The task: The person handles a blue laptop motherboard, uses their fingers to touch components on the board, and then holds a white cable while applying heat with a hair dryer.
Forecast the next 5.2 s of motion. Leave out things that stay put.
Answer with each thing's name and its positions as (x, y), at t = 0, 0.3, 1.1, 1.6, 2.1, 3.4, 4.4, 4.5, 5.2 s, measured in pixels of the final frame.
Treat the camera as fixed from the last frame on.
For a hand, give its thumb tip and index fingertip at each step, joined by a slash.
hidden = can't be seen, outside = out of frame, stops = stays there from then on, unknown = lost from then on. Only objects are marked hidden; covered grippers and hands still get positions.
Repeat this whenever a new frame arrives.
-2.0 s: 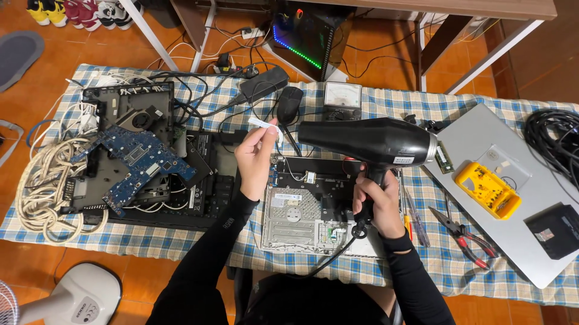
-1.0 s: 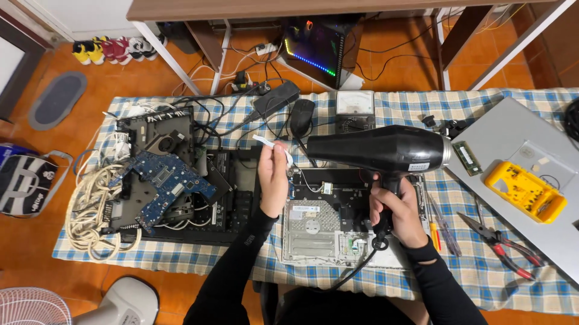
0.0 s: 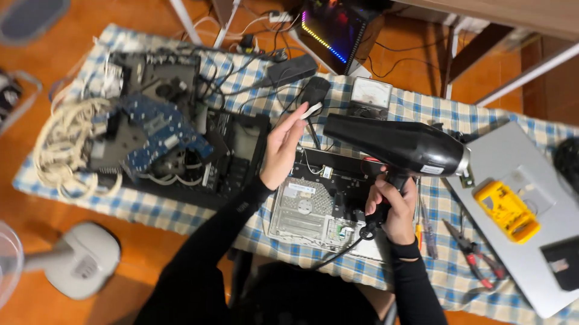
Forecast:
white flat ribbon cable: (310, 111) (297, 119) (303, 127) (304, 121) (304, 124) stops
left hand: (301, 124)/(306, 105) (297, 126)/(299, 111) (305, 132)/(302, 124) (307, 131)/(305, 124) (307, 132)/(305, 125) (303, 129)/(301, 123) stops

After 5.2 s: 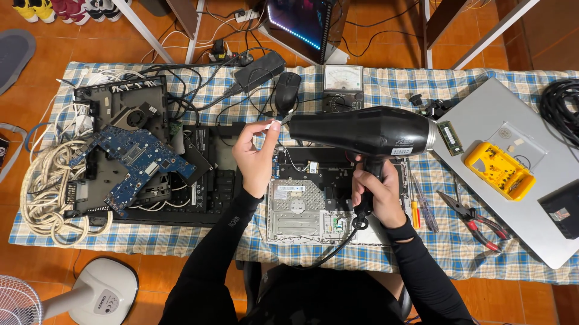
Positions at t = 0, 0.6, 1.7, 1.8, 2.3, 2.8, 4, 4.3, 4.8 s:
left hand: (276, 126)/(273, 125) (277, 127)/(274, 125) (277, 127)/(274, 128) (277, 127)/(274, 128) (279, 128)/(274, 127) (279, 128)/(276, 124) (267, 125)/(260, 107) (263, 122)/(265, 103) (272, 124)/(270, 105)

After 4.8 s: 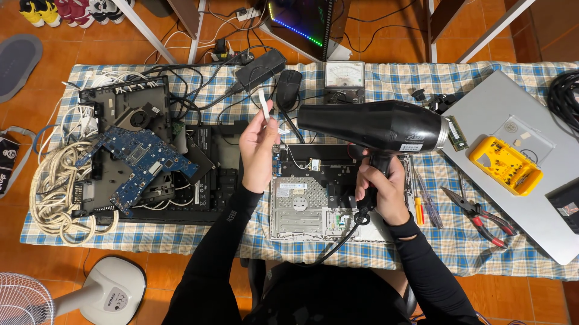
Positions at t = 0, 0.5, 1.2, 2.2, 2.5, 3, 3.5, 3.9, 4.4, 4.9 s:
black hair dryer: (379, 129) (377, 129) (374, 130) (375, 131) (361, 113) (234, 95) (227, 102) stops
white flat ribbon cable: (267, 116) (270, 114) (268, 119) (253, 118) (171, 118) (136, 132) (167, 113) (292, 131) (330, 155) (330, 157)
left hand: (273, 122)/(271, 103) (265, 120)/(269, 102) (279, 124)/(275, 110) (258, 122)/(261, 116) (174, 121)/(172, 109) (136, 134)/(137, 123) (169, 113)/(177, 110) (290, 137)/(294, 130) (323, 159)/(325, 155) (325, 163)/(329, 156)
right hand: (367, 168)/(362, 155) (366, 168)/(361, 156) (364, 170)/(359, 157) (363, 170)/(359, 158) (343, 158)/(340, 148) (224, 126)/(226, 128) (229, 131)/(241, 128) (308, 149)/(307, 142) (337, 164)/(343, 156) (341, 162)/(344, 157)

